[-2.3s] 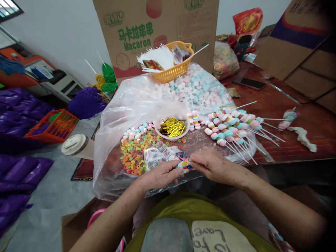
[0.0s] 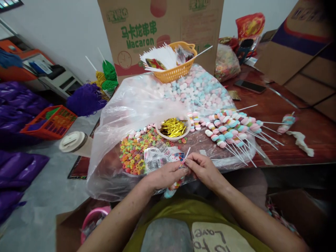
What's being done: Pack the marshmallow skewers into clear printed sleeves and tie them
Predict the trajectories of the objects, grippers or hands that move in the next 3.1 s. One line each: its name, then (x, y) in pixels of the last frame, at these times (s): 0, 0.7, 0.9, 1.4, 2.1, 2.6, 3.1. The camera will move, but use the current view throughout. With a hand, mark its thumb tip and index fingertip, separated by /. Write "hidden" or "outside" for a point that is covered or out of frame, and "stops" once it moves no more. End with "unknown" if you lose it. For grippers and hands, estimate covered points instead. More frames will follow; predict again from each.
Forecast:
marshmallow skewer in printed sleeve: (174, 184) (173, 170) (172, 166) (155, 167) (174, 175) (177, 186) (175, 191)
gold twist tie: hidden hidden hidden hidden (177, 159) (183, 170) (181, 169)
left hand: (191, 172)/(187, 180) (179, 176)/(182, 176) (170, 168)/(174, 171) (161, 152)/(161, 155) (178, 162)/(179, 165) (184, 174)/(185, 171) (181, 176)/(186, 156)
right hand: (185, 160)/(187, 167) (185, 178)/(187, 185) (177, 155)/(180, 164) (179, 127)/(178, 129) (177, 159)/(182, 169) (185, 176)/(184, 181) (181, 175)/(179, 176)

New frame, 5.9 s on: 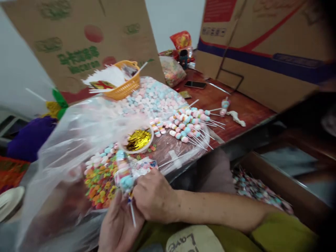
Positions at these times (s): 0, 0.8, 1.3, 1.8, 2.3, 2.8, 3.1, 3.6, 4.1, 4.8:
clear printed sleeve: hidden (140, 172) (141, 174) (141, 167) (154, 173) (163, 169) (163, 164) (159, 170) (159, 167) (145, 166)
left hand: (125, 197)/(132, 189) (137, 174)/(137, 174) (138, 162)/(139, 162) (128, 161)/(130, 160) (153, 176)/(151, 181) (159, 176)/(160, 171) (157, 173)/(155, 176) (158, 169)/(156, 176) (157, 170)/(158, 174) (135, 172)/(141, 174)

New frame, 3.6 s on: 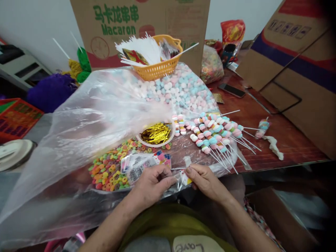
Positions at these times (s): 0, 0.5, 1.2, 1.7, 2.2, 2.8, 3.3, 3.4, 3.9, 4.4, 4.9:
clear printed sleeve: (177, 180) (177, 176) (162, 170) (164, 179) (162, 173) (165, 176) (168, 182) (168, 183) (175, 201) (176, 201) (166, 175)
pastel marshmallow skewer: hidden hidden (201, 156) (198, 176) (201, 174) (199, 181) (188, 181) (186, 182) (184, 195) (183, 197) (176, 176)
left hand: (177, 179)/(171, 185) (175, 179)/(173, 183) (150, 174)/(155, 177) (155, 177)/(157, 181) (151, 173)/(153, 179) (154, 173)/(154, 181) (173, 195)/(171, 175) (176, 200)/(172, 180) (185, 236)/(178, 218) (189, 231)/(200, 187) (164, 197)/(166, 164)
right hand: (187, 170)/(193, 182) (185, 165)/(192, 178) (227, 167)/(219, 161) (235, 179)/(221, 175) (240, 185)/(225, 179) (237, 192)/(220, 185) (220, 187)/(209, 184) (217, 185)/(207, 184) (215, 178)/(204, 176) (214, 185)/(204, 182) (198, 181)/(193, 181)

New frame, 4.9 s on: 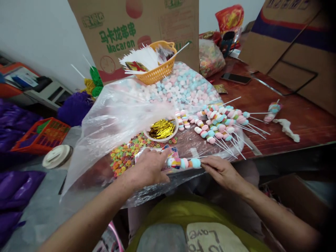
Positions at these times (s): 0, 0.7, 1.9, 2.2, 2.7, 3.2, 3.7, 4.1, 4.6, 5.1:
clear printed sleeve: (172, 163) (172, 167) (176, 169) (164, 164) (169, 165) (171, 166) (172, 167) (167, 167) (167, 173) (171, 169)
pastel marshmallow skewer: (182, 163) (178, 167) (177, 168) (175, 164) (175, 165) (174, 166) (172, 167) (166, 167) (165, 173) (171, 169)
left hand: (172, 180)/(172, 154) (171, 171)/(169, 164) (177, 179)/(179, 159) (158, 182)/(161, 164) (166, 167)/(161, 162) (173, 171)/(168, 165) (176, 175)/(173, 168) (167, 177)/(167, 171) (171, 192)/(169, 182) (180, 179)/(177, 171)
right hand: (202, 166)/(198, 167) (203, 170)/(197, 172) (198, 171)/(191, 171) (201, 167)/(194, 166) (198, 167)/(194, 170) (198, 169)/(193, 171) (190, 166)/(191, 171) (192, 161)/(195, 168) (192, 169)/(190, 174) (182, 164)/(185, 168)

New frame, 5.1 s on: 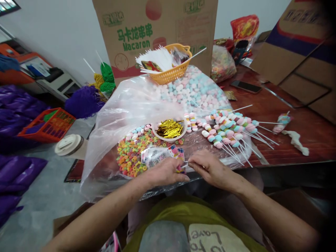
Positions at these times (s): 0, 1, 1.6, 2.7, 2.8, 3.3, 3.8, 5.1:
clear printed sleeve: (179, 168) (173, 170) (158, 195) (146, 167) (149, 167) (158, 158) (164, 173) (151, 178)
pastel marshmallow skewer: (178, 169) (173, 170) (158, 195) (146, 167) (149, 167) (158, 158) (164, 173) (150, 180)
gold twist tie: hidden hidden hidden hidden hidden (165, 129) (167, 152) hidden
right hand: (191, 164)/(193, 169) (177, 165)/(180, 171) (181, 179)/(170, 173) (170, 131)/(172, 134) (172, 126)/(173, 131) (168, 132)/(166, 136) (171, 153)/(166, 136) (158, 181)/(155, 186)

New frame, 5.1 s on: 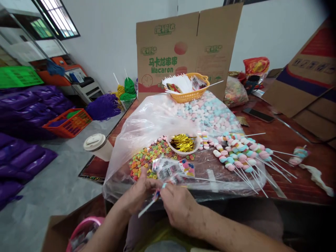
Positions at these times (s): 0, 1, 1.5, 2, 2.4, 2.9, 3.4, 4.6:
clear printed sleeve: (167, 184) (147, 152) (209, 157) hidden hidden hidden hidden hidden
pastel marshmallow skewer: (166, 185) (147, 152) (209, 157) hidden hidden hidden hidden hidden
clear printed sleeve: hidden hidden hidden (182, 166) (181, 169) (201, 177) (193, 168) (176, 179)
pastel marshmallow skewer: hidden hidden hidden hidden hidden hidden (223, 158) (205, 167)
left hand: (137, 164)/(158, 173) (158, 157)/(158, 167) (186, 177)/(183, 180) (176, 159)/(175, 161) (183, 173)/(181, 168) (201, 178)/(195, 180) (187, 166)/(188, 173) (165, 177)/(164, 185)
right hand: (172, 188)/(168, 193) (173, 147)/(180, 155) (212, 168)/(209, 160) (257, 195)/(253, 195) (187, 169)/(185, 175) (207, 174)/(210, 184) (242, 172)/(240, 175) (227, 177)/(220, 175)

